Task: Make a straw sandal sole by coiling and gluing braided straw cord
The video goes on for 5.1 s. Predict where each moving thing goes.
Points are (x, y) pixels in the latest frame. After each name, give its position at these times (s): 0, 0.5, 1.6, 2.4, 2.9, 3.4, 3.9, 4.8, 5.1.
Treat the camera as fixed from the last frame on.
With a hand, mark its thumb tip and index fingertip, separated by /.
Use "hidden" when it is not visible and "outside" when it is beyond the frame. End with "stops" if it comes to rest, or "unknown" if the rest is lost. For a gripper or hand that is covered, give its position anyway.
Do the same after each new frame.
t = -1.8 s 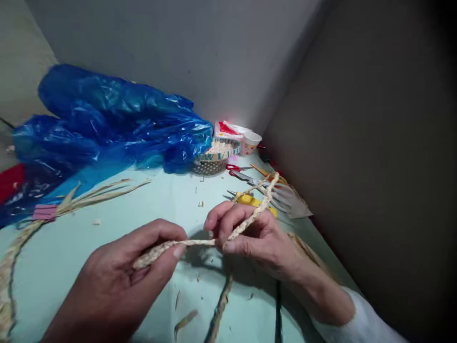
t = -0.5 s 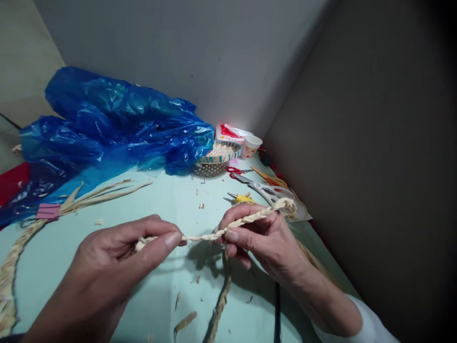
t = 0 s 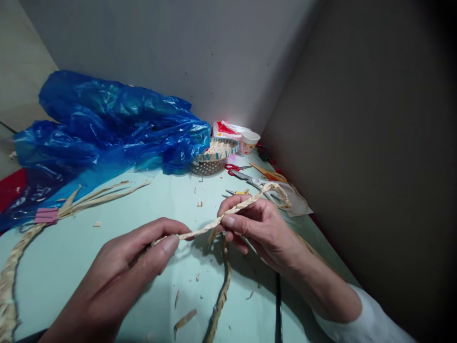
thin braided straw cord with coiled end: (232, 212) (229, 217) (229, 207) (208, 184) (196, 157) (185, 133) (212, 146) (238, 177) (245, 179)
left hand: (181, 231)/(187, 241) (192, 248)/(195, 258) (194, 244)/(189, 254) (174, 217)/(171, 225) unknown
right hand: (220, 216)/(221, 220) (214, 224)/(217, 230) (213, 221)/(211, 228) (249, 211)/(247, 202) unknown

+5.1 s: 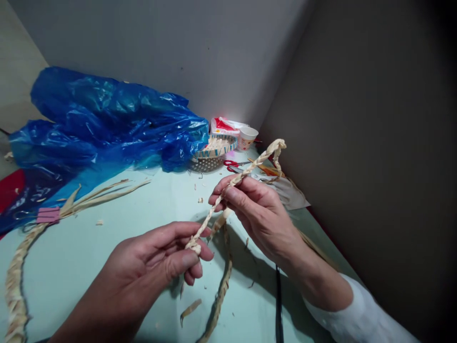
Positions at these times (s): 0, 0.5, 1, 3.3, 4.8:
thin braided straw cord with coiled end: (244, 173) (238, 171) (240, 167) (192, 170) (188, 173)
yellow hot glue gun: (261, 210) (261, 210) (261, 210) (261, 210) (350, 157)
loose flat straw strip: (218, 224) (218, 224) (218, 224) (212, 233) (297, 166)
left hand: (203, 246)/(204, 237) (200, 238)/(205, 238) (198, 239)/(201, 230) (185, 219)/(186, 209) (189, 221)/(189, 211)
right hand: (225, 185)/(220, 194) (223, 185)/(215, 193) (265, 204)/(264, 211) (273, 228)/(234, 232) (332, 166)/(333, 171)

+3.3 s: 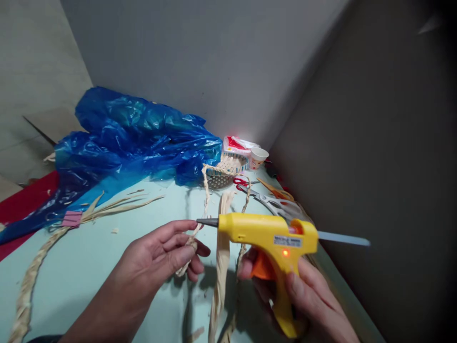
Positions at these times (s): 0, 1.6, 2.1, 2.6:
yellow hot glue gun: (275, 243) (364, 194) (283, 233) hidden
loose flat straw strip: (222, 257) (309, 196) (280, 190) (280, 190)
right hand: (288, 265)/(245, 260) (346, 201)/(346, 205) (282, 247)/(260, 259) unknown

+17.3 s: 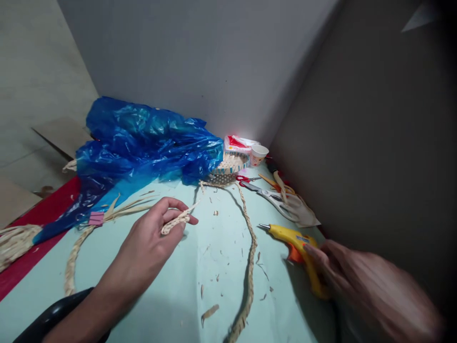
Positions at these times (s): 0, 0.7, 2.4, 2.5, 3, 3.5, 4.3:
thin braided straw cord with coiled end: (197, 193) (220, 210) (210, 204) (210, 204) (210, 207) (209, 214) (209, 215)
yellow hot glue gun: (301, 248) (294, 241) stops
left hand: (192, 215)/(184, 211) (192, 239)/(197, 227) (191, 216)/(184, 229) (188, 217)/(183, 233) (205, 229)/(203, 231) (208, 227)/(204, 228) (209, 231)/(206, 235)
right hand: (307, 249)/(326, 274) (222, 192)/(218, 197) (225, 216)/(214, 232) (225, 216)/(216, 232) (215, 222)/(215, 236) (203, 228)/(202, 238) (200, 230)/(208, 238)

